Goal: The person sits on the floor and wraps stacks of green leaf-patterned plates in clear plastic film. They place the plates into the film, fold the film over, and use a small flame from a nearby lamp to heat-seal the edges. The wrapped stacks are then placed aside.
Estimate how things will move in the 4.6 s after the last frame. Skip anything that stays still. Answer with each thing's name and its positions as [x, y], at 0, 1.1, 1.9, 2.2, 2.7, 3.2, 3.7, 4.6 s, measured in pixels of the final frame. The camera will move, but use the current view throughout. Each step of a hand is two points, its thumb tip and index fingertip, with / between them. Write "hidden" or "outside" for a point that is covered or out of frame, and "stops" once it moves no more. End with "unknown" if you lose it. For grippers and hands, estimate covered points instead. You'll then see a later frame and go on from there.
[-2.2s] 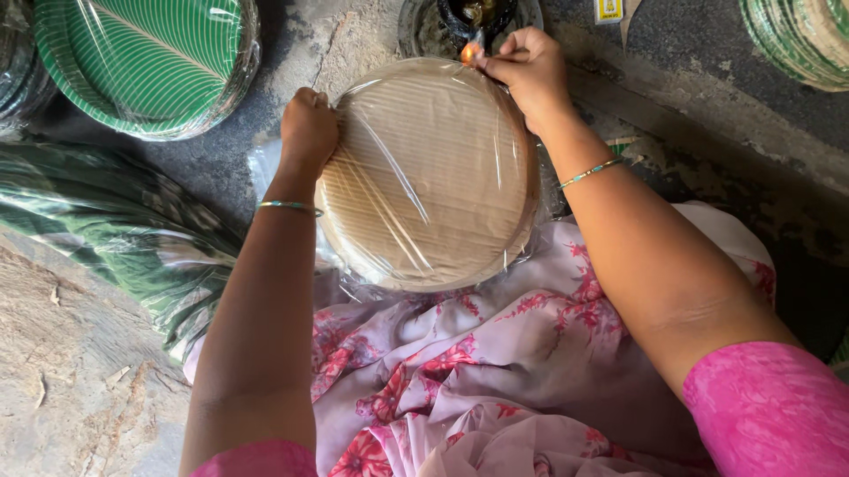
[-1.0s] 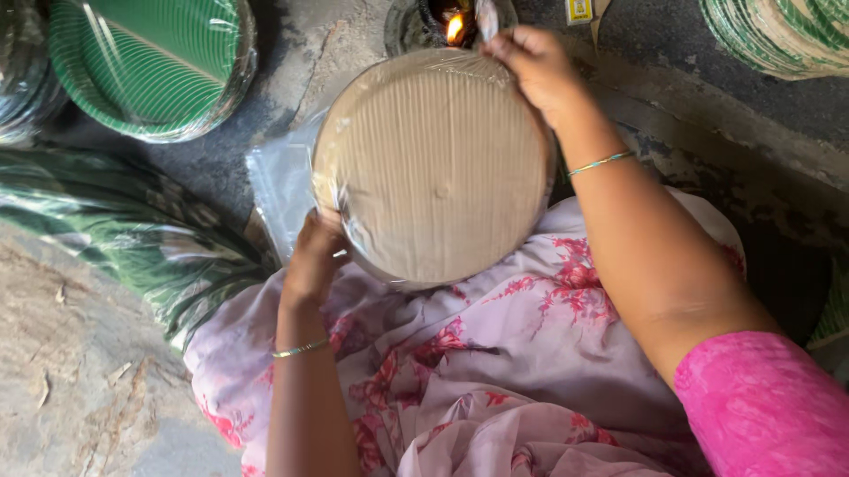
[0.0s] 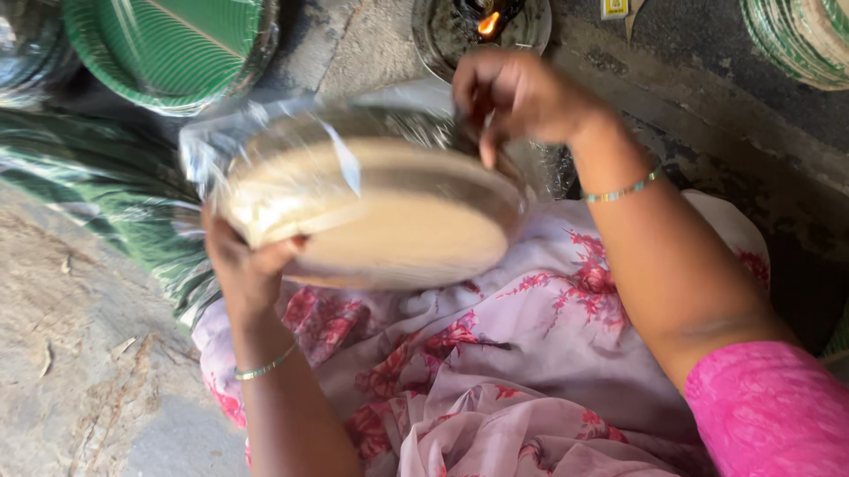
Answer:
plastic-wrapped stack of green plates: [371, 205] [390, 140] [407, 157] [431, 161] [438, 165] [396, 201] [434, 179] [375, 196]
left hand: [291, 242]/[244, 178] [283, 261]/[286, 259] [237, 110]/[248, 117] [315, 101]/[314, 113] [320, 109]/[322, 121] [298, 92]/[304, 98] [266, 126]/[305, 178] [294, 255]/[238, 192]
right hand: [482, 141]/[472, 110] [512, 150]/[524, 142] [488, 45]/[497, 42] [502, 46]/[497, 34] [497, 38]/[514, 32] [422, 131]/[413, 112] [464, 66]/[465, 61] [491, 124]/[467, 104]

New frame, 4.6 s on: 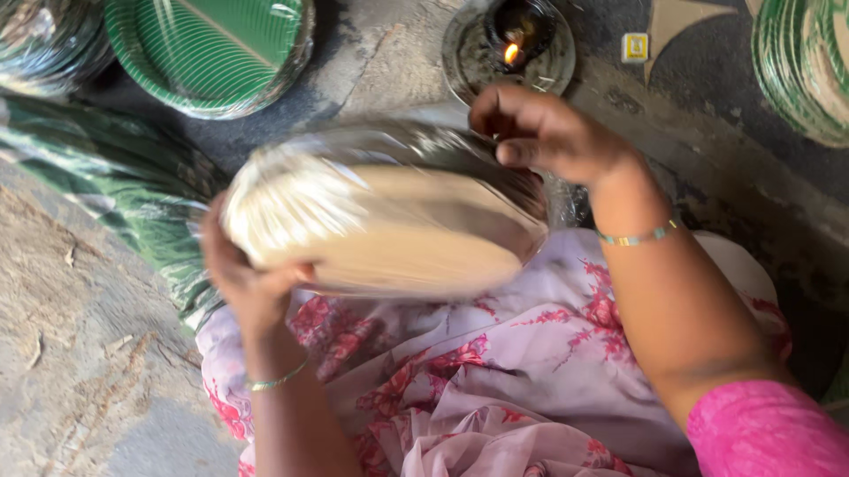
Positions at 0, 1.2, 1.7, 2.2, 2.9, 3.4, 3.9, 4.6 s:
plastic-wrapped stack of green plates: [385, 212] hidden hidden hidden outside outside hidden hidden
stack of green leaf-patterned plates: hidden hidden outside outside [566, 264] [402, 272] [411, 287] [431, 281]
left hand: [311, 267]/[259, 200] [318, 216]/[304, 196] unknown
right hand: [517, 154]/[493, 133] [685, 211]/[680, 186] outside [820, 307]/outside outside/[517, 457] outside outside/[691, 464] outside/[581, 421]

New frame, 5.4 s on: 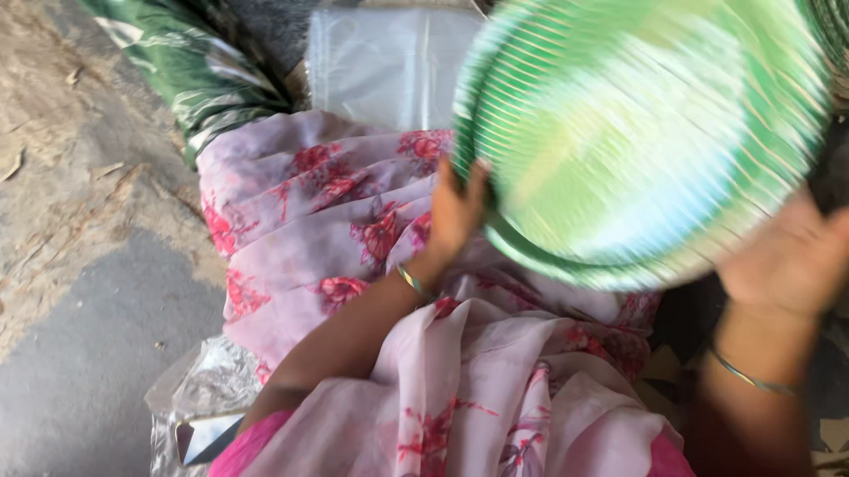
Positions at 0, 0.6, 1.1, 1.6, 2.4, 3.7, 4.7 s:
stack of green leaf-patterned plates: [639, 133] [685, 283] [682, 268] [674, 246] [719, 236] stops
clear plastic bag: [391, 64] [416, 88] [421, 96] [433, 77] [624, 213] [656, 213] [776, 151]
left hand: [485, 154]/[475, 144] [494, 143]/[479, 136] [465, 135]/[471, 129] [378, 53]/[381, 66] [653, 307]/[634, 266] [534, 220]/[525, 207] [591, 117]/[570, 131]
right hand: outside/[747, 146] [766, 386]/[781, 343] [761, 353]/[780, 307] [797, 291]/outside [646, 298]/[646, 295] [696, 274]/[752, 254] [781, 209]/[773, 212]

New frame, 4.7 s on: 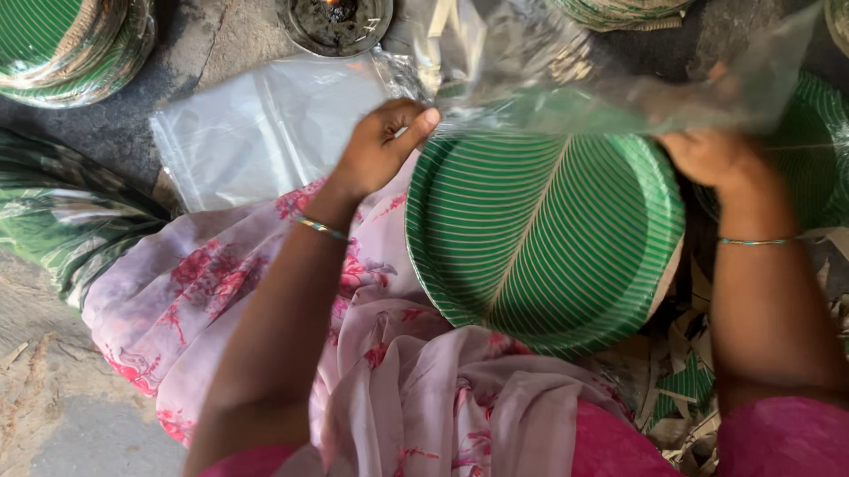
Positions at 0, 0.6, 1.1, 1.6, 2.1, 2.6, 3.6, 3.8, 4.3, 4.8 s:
stack of green leaf-patterned plates: [544, 223] [526, 210] [447, 219] outside [101, 125] [212, 128] [58, 170] outside [247, 111] [289, 99]
clear plastic bag: [610, 80] [515, 136] [456, 191] [303, 275] [224, 129] [265, 149] [286, 194] [139, 16] [293, 144] [325, 138]
left hand: [429, 119]/[423, 134] [379, 201]/[362, 210] [320, 338]/[308, 346] [35, 359]/[38, 363] [136, 255]/[139, 244] [208, 175]/[221, 194] outside [10, 80]/[29, 89] [170, 74]/[174, 93] [226, 59]/[223, 75]
right hand: [648, 125]/[648, 126] [640, 174]/[637, 188] [615, 247]/[620, 241] [501, 109]/[537, 110] [372, 93]/[393, 87] [334, 136]/[358, 139] [342, 23]/[328, 4] [281, 42]/[285, 54] [328, 40]/[335, 44] [358, 32]/[368, 20]

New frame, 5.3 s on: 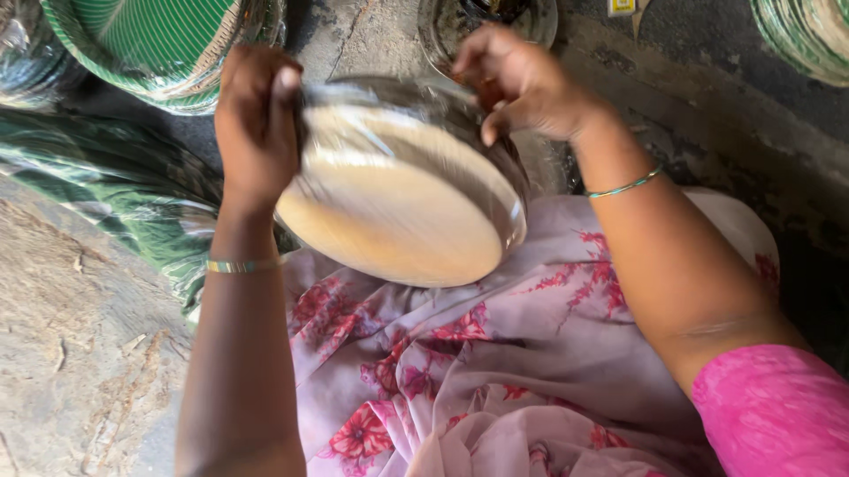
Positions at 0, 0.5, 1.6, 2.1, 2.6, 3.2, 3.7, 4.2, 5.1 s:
stack of green leaf-patterned plates: [401, 183] [451, 226] [438, 168] [351, 181] [364, 111] [377, 145] outside [428, 151] [408, 185]
clear plastic bag: [401, 183] [444, 219] [438, 168] [351, 181] [371, 128] [377, 145] outside [428, 151] [408, 185]
left hand: [285, 66]/[287, 80] [273, 125]/[310, 135] [365, 206]/[345, 196] [356, 278]/[295, 247] [354, 225]/[345, 218] [294, 237]/[288, 228] [217, 118]/[213, 97] [316, 100]/[316, 96] [288, 78]/[292, 81]
right hand: [475, 132]/[467, 74] [408, 162]/[412, 145] [501, 50]/[498, 55] [512, 123]/[488, 49] [479, 147]/[488, 157] [523, 147]/[516, 134] [493, 44]/[482, 21] [499, 28]/[490, 25] [444, 109]/[435, 112]

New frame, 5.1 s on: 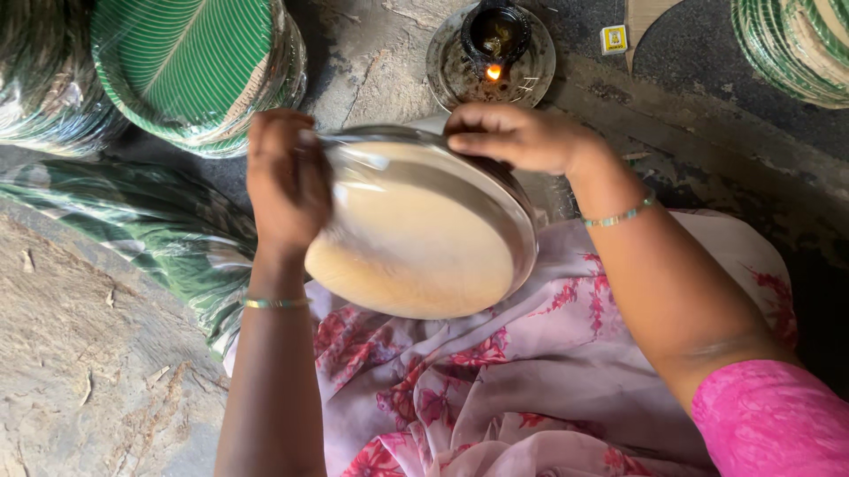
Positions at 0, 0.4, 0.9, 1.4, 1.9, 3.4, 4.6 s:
stack of green leaf-patterned plates: [419, 223] [440, 246] [461, 188] [408, 214] [195, 83] hidden [238, 113]
stack of green leaf-patterned plates: hidden hidden hidden hidden hidden outside [731, 340]
clear plastic bag: [419, 223] [440, 239] [461, 188] [408, 214] [195, 83] hidden [238, 113]
left hand: [308, 130]/[312, 133] [361, 148]/[369, 145] [388, 236]/[377, 231] [332, 242]/[309, 212] [217, 123]/[162, 84] [494, 243]/[472, 237] [518, 232]/[510, 230]
right hand: [451, 151]/[442, 153] [445, 163]/[446, 148] [505, 71]/[505, 78] [497, 132]/[485, 111] [288, 37]/outside outside outside

